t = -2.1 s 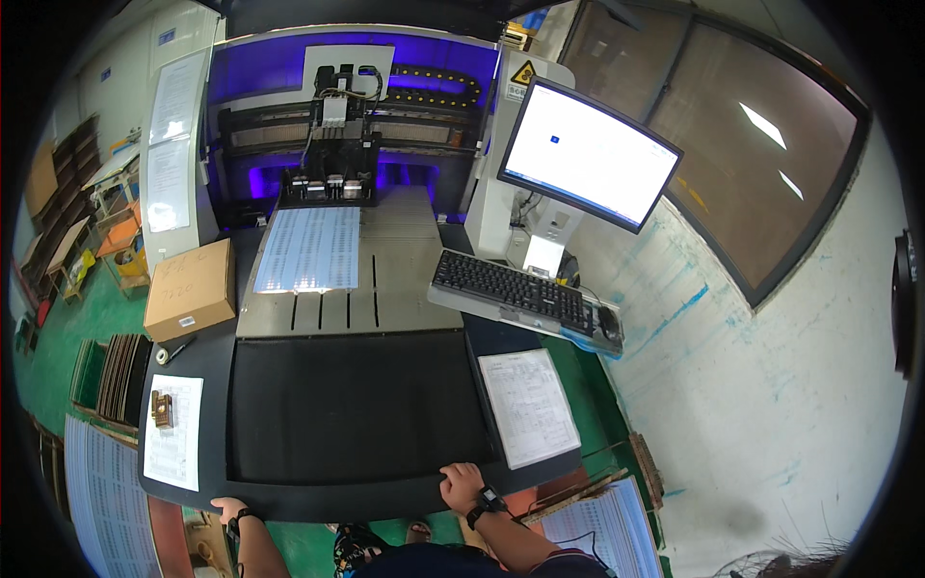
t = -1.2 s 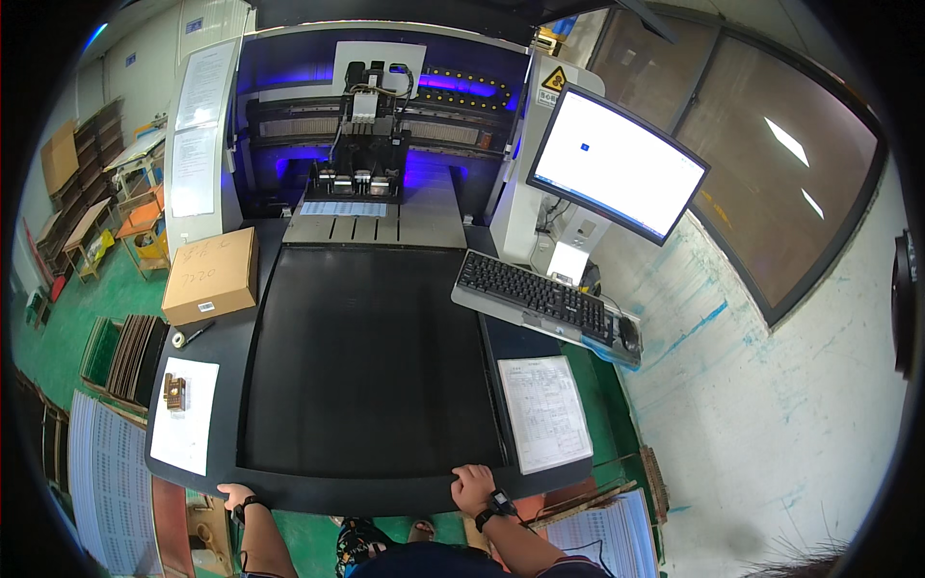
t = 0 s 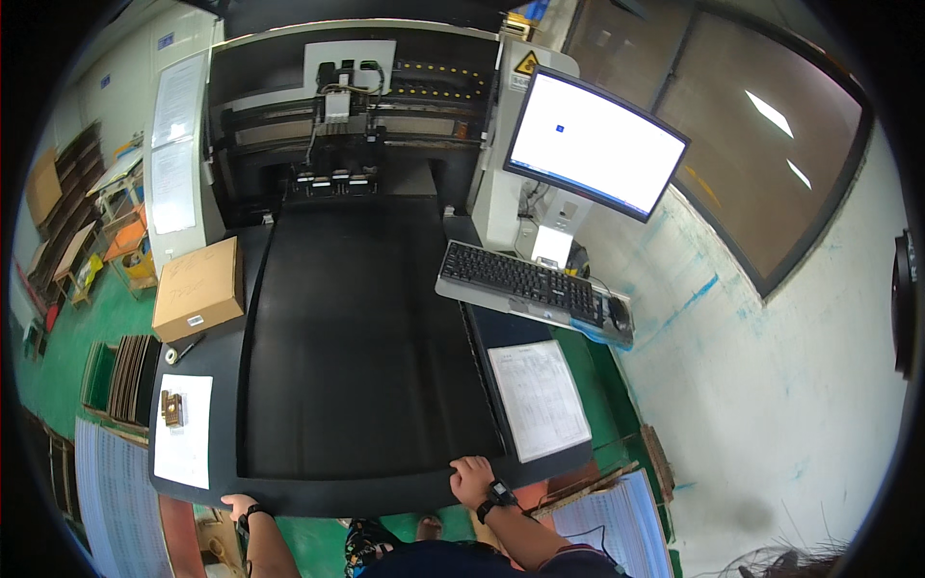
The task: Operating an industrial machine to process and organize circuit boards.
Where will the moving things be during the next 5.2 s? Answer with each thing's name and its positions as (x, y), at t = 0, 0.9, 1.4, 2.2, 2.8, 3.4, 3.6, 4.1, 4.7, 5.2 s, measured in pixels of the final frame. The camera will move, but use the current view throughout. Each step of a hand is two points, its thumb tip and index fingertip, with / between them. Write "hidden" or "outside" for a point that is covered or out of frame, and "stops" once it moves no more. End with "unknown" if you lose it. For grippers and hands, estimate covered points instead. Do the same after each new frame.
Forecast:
light blue circuit board: (314, 295) (314, 295) (314, 295) (314, 295) (314, 295) (314, 295) (314, 295) (301, 304) (322, 300) (285, 329)
light blue circuit board: hidden (648, 535) (642, 541) (560, 409) (340, 552) (382, 533) (340, 483) (391, 280) (449, 263) (381, 294)
left hand: (220, 494)/(235, 513) (264, 497)/(286, 508) (412, 523)/(411, 521) (397, 465)/(408, 462) (306, 474)/(270, 486) (367, 500)/(315, 477) (330, 457)/(294, 417) (254, 373)/(252, 375) (266, 369)/(271, 376) (217, 380)/(236, 377)
right hand: (458, 472)/(454, 465) (617, 567)/(628, 559) (622, 563)/(624, 567) (643, 416)/(637, 417) (586, 399)/(565, 398) (559, 463)/(536, 462) (507, 479)/(484, 490) (457, 394)/(431, 410) (463, 390)/(433, 396) (440, 387)/(430, 399)

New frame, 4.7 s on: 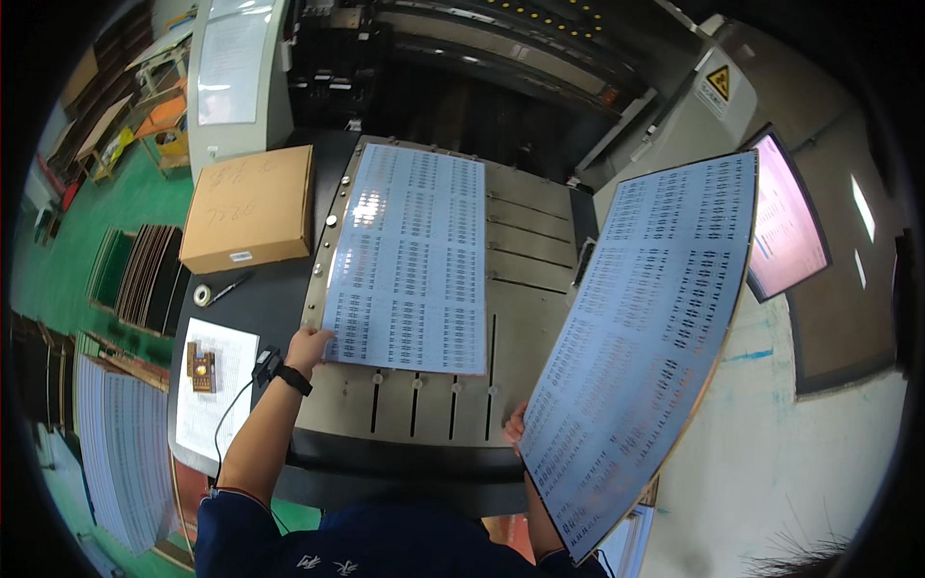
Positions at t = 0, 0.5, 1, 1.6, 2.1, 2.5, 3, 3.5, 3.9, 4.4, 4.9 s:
light blue circuit board: (409, 253) (363, 290) (220, 332) (218, 331) (230, 319) (219, 321) (182, 398) (110, 487) (58, 455) (225, 537) (174, 470)
light blue circuit board: (643, 347) (514, 303) (395, 278) (391, 262) (386, 250) stops
left hand: (326, 330)/(328, 335) (264, 347)/(290, 345) (291, 444)/(313, 449) (291, 441)/(314, 449) (287, 444)/(311, 455) (286, 440)/(308, 455) (271, 525)/(294, 532) outside outside outside (154, 567)/(155, 561)
right hand: (548, 408)/(519, 408) (520, 389)/(501, 393) (496, 344)/(485, 347) (452, 359)/(466, 335) (454, 393)/(467, 371) (459, 440)/(462, 421) (479, 491)/(487, 469) (419, 511)/(422, 485) outside outside (107, 414)/(107, 404)

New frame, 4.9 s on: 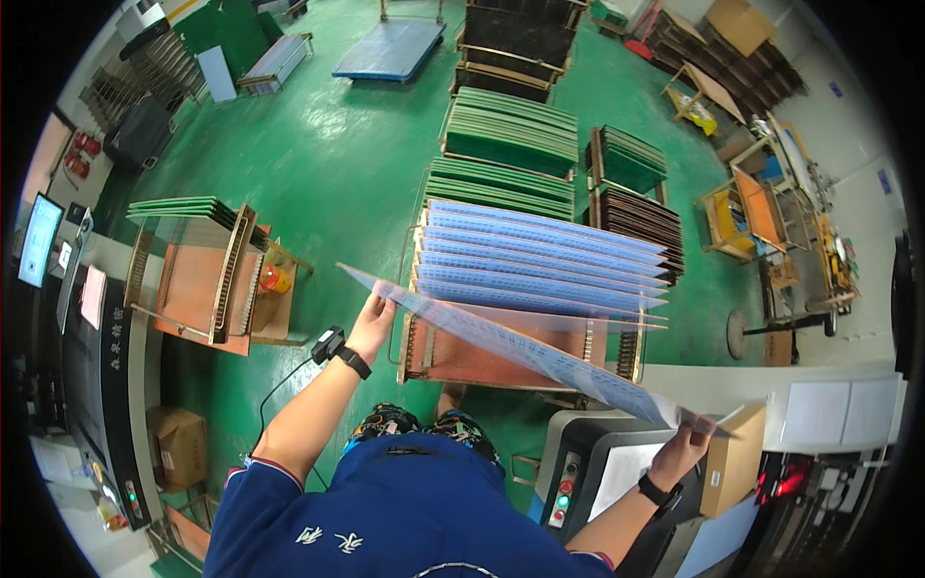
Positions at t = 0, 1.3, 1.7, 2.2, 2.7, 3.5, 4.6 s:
light blue circuit board: (528, 351) (533, 355) (533, 350) (524, 356) (524, 340) (523, 323) (523, 323)
left hand: (393, 298)/(398, 293) (390, 332)/(394, 322) (379, 297)/(394, 310) (393, 319)/(394, 315) (399, 314)/(404, 313) (409, 313)/(398, 301) (341, 369)/(333, 358)
right hand: (689, 420)/(696, 420) (659, 357)/(663, 349) (726, 344)/(717, 330) (677, 360)/(672, 360) (585, 413)/(592, 421) (583, 406)/(584, 421) (577, 401)/(583, 412)

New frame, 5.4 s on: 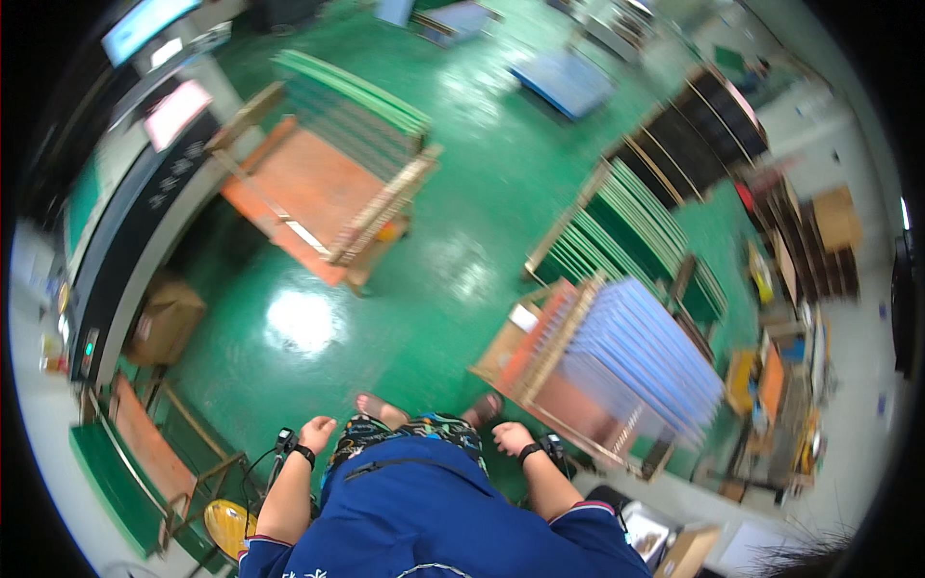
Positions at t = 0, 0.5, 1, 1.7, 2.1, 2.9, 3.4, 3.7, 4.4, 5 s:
green circuit board: hidden (82, 198) (82, 198) (82, 198) (82, 202) (63, 163) (107, 192) (163, 182) (293, 88) (346, 81)
left hand: (332, 422)/(329, 420) (286, 474)/(287, 476) (233, 362)/(239, 368) (87, 308)/(86, 309) (96, 300)/(96, 301) (95, 276)/(96, 277) (108, 189)/(119, 170) (169, 145)/(179, 138) (281, 48)/(295, 55) (273, 57)/(282, 69)
right hand: (494, 431)/(492, 434) (377, 314)/(378, 318) (225, 239)/(229, 244) (135, 182)/(140, 183) (126, 172)/(131, 173) (105, 124)/(110, 115) (119, 195)/(136, 185) (192, 303)/(221, 294) (310, 139)/(320, 155) (458, 80)/(467, 92)

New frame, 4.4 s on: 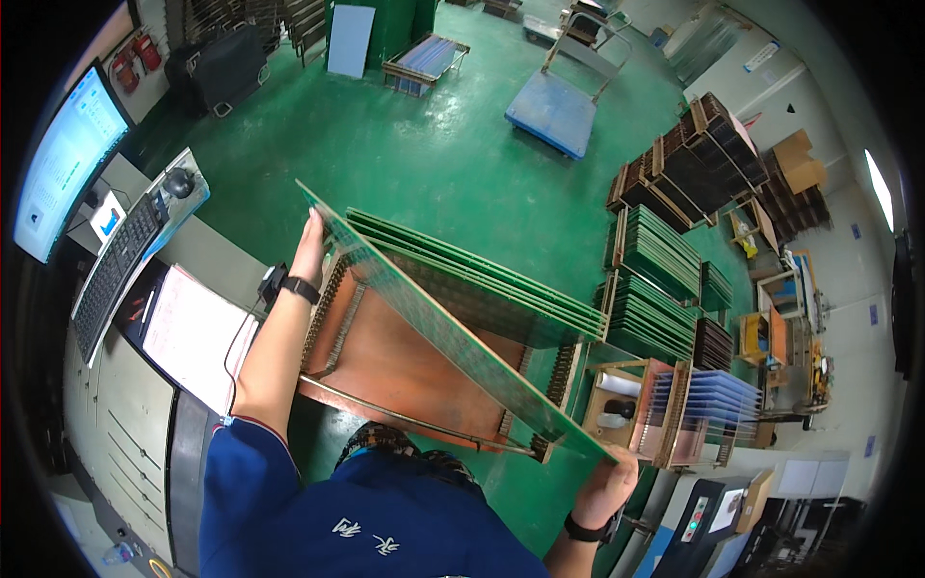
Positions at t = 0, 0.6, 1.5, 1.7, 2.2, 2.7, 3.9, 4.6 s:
green circuit board: (455, 340) (481, 281) (454, 296) stops
left hand: (312, 209)/(327, 208) (300, 224)/(306, 228) (357, 417)/(353, 423) (348, 495)/(342, 504) (362, 553)/(359, 550) outside unknown
right hand: (627, 467)/(610, 458) (662, 318)/(653, 312) (515, 437)/(517, 426) (490, 449)/(495, 438) (471, 404)/(473, 420) (425, 459)/(431, 462) (383, 455)/(385, 455) (254, 534)/(224, 519)

